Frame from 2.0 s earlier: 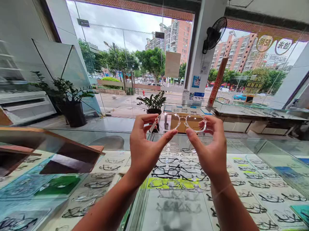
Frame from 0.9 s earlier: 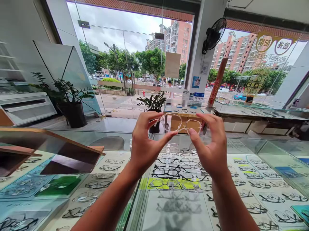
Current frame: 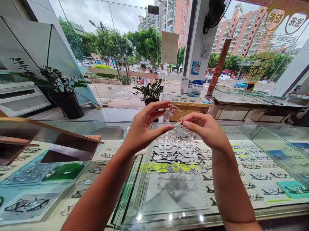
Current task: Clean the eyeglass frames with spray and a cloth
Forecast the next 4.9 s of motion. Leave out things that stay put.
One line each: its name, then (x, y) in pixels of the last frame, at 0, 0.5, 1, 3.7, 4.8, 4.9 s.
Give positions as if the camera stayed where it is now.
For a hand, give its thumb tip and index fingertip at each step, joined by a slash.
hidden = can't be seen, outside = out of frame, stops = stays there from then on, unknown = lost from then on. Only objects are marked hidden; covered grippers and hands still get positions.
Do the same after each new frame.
thin round metal-frame eyeglasses: (179, 121) (187, 106) (174, 113) hidden (166, 141) (168, 138)
left hand: (176, 130)/(170, 103) (165, 107)/(172, 112) (149, 101)/(170, 101) unknown
right hand: (182, 123)/(182, 125) (191, 112)/(190, 110) (175, 117)/(177, 119) (244, 103)/(249, 129) (185, 129)/(189, 142) (177, 136)/(181, 144)

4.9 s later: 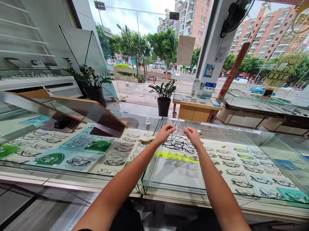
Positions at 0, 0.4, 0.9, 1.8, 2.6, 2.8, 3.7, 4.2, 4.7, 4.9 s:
left hand: (176, 129)/(174, 131) (177, 132)/(175, 134) (177, 132)/(175, 134) (177, 132)/(175, 134) (179, 135)/(177, 137) (174, 129)/(172, 131) (174, 131)/(173, 132) (162, 125)/(161, 122) unknown
right hand: (184, 127)/(187, 134) (178, 133)/(179, 135) (178, 133)/(179, 136) (182, 132)/(183, 135) (183, 132)/(184, 128) (187, 131)/(186, 127) (174, 136)/(175, 130) (176, 135)/(174, 133) (178, 134)/(176, 134) (179, 133)/(176, 135)

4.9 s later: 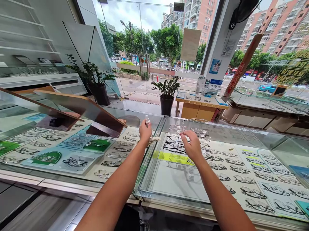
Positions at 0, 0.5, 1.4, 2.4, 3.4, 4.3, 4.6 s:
thin round metal-frame eyeglasses: (178, 130) (185, 128) (181, 128) (191, 126) (191, 126) (188, 127) (186, 128)
small spray bottle with white cap: (147, 123) (167, 128) (170, 134) (146, 125) stops
beige cleaning cloth: (153, 139) (153, 139) (153, 139) (153, 139) (146, 141) (157, 134) (160, 131)
left hand: (151, 123)/(149, 120) (167, 122)/(172, 127) (174, 129)/(174, 139) (150, 126)/(149, 124) (157, 137)/(152, 136) (161, 121)/(165, 122) (163, 122)/(168, 121)
right hand: (183, 135)/(180, 136) (188, 131)/(183, 133) (182, 135)/(177, 139) (190, 131)/(185, 133) (190, 130)/(185, 133) (188, 131)/(183, 134) (185, 133)/(180, 136)

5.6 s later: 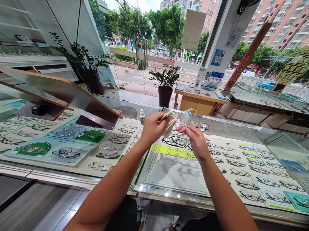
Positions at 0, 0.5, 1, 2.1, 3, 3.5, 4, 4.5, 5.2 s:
thin round metal-frame eyeglasses: (183, 121) (185, 121) (188, 120) (177, 126) stops
beige cleaning cloth: (169, 124) (170, 133) (170, 135) (174, 127) (173, 126) (176, 121) stops
left hand: (170, 118)/(170, 120) (176, 123)/(173, 124) (176, 122)/(173, 125) (176, 122)/(174, 119) (178, 122)/(176, 125) (178, 127)/(178, 124) (176, 123)/(178, 123) (181, 127)/(178, 128) (179, 130)/(176, 123)
right hand: (186, 129)/(180, 133) (187, 127)/(181, 131) (189, 126)/(183, 130) (178, 132)/(173, 137) stops

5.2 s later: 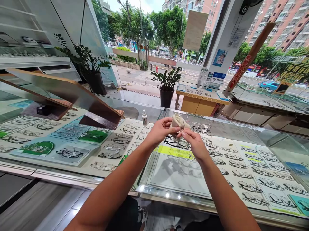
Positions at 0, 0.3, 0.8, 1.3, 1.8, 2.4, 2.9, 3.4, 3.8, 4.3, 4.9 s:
left hand: (182, 131)/(179, 124) (181, 129)/(179, 122) (181, 132)/(181, 127) (181, 124)/(177, 128) (183, 130)/(180, 126) (179, 124)/(181, 126) (171, 115)/(179, 115) (173, 116)/(177, 116) (180, 125)/(182, 124) (182, 132)/(179, 128) (183, 131)/(180, 124)
right hand: (182, 132)/(178, 138) (181, 133)/(177, 138) (181, 134)/(177, 138) (178, 135)/(173, 141) (179, 134)/(176, 139) (183, 134)/(179, 137) (187, 130)/(183, 132) (185, 130)/(181, 132) (181, 133)/(177, 136) (178, 136)/(174, 140) (182, 134)/(179, 138)

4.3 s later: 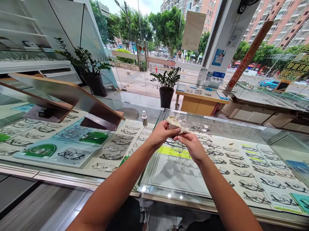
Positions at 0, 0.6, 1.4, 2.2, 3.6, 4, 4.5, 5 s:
thin round metal-frame eyeglasses: (178, 130) (181, 127) (195, 118) (180, 119) (183, 128) (181, 127) (182, 127) (188, 124)
beige cleaning cloth: (175, 124) (179, 124) (176, 128) (179, 139) (183, 139) (182, 139) (181, 139) (173, 132)
left hand: (182, 131)/(178, 128) (182, 131)/(179, 124) (172, 117)/(178, 122) (180, 132)/(181, 134) (186, 139)/(185, 134) (185, 138)/(185, 135) (186, 135)/(184, 133) (175, 123)/(173, 127)
right hand: (177, 136)/(174, 140) (181, 134)/(178, 138) (195, 129)/(190, 133) (191, 130)/(186, 127) (187, 127)/(187, 129) (185, 129)/(186, 131) (185, 128)/(185, 130) (189, 129)/(189, 132)

